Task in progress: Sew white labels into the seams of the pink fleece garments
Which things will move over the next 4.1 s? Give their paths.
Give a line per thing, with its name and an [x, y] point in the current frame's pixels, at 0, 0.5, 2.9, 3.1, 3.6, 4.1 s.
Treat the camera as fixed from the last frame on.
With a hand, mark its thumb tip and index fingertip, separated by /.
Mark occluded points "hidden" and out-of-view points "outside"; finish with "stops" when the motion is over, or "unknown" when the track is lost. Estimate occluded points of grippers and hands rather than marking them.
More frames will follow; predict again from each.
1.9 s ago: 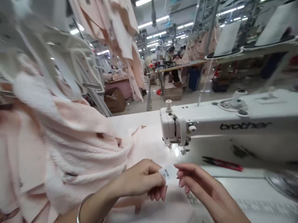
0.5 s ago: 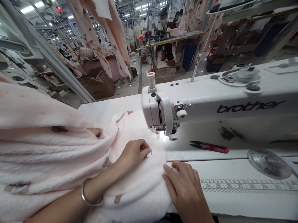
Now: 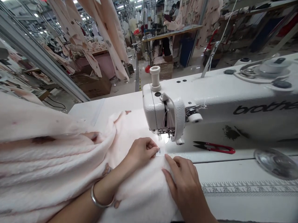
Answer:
pink fleece garment: [81, 161] [82, 157] [79, 151] [78, 151] [81, 150] [86, 147]
left hand: [159, 148]/[157, 151] [158, 149]/[157, 151] [153, 162]/[158, 149] [153, 161]/[158, 147] [152, 158]/[157, 146] [152, 153]/[156, 143]
right hand: [168, 169]/[167, 156] [166, 169]/[164, 155] [178, 146]/[164, 138] [178, 158]/[163, 146] [174, 154]/[162, 142] [177, 154]/[163, 142]

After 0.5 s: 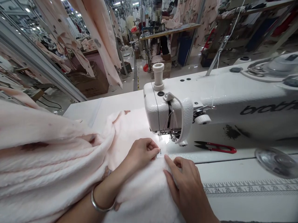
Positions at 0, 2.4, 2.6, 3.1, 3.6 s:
pink fleece garment: [79, 161] [76, 155] [75, 155] [78, 154] [83, 150]
left hand: [159, 150]/[158, 153] [154, 164]/[159, 150] [154, 163]/[158, 148] [153, 159]/[158, 146] [153, 154]/[157, 144]
right hand: [168, 171]/[165, 157] [179, 147]/[165, 138] [180, 159]/[164, 146] [176, 155]/[163, 143] [178, 155]/[163, 143]

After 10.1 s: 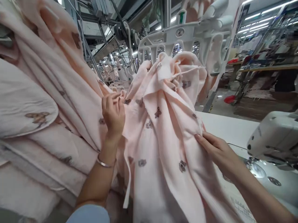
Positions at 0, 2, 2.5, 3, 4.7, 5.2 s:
pink fleece garment: [165, 136] [163, 121] [172, 99] [183, 73] stops
pink fleece garment: [65, 99] hidden hidden hidden [171, 119] [171, 119]
right hand: [198, 132]/[195, 139] [166, 173]/[159, 160] unknown

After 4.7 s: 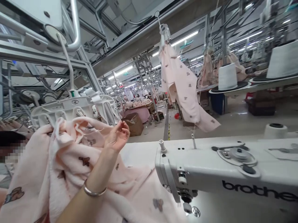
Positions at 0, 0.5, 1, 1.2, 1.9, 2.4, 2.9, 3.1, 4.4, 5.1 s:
pink fleece garment: [100, 183] [100, 183] [100, 183] [100, 183] [104, 194] [112, 194] stops

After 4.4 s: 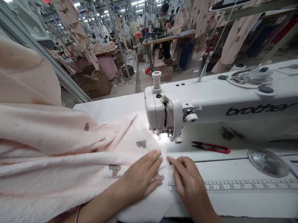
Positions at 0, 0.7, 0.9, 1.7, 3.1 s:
pink fleece garment: [81, 158] [83, 157] [84, 154] [85, 151] [87, 145]
left hand: [161, 180]/[163, 159] [160, 179]/[163, 159] [159, 175]/[162, 155] [157, 167]/[161, 149] [156, 154]/[156, 144]
right hand: [178, 168]/[168, 158] [178, 168]/[167, 154] [177, 162]/[165, 150] [174, 143]/[165, 136] [178, 157]/[161, 142]

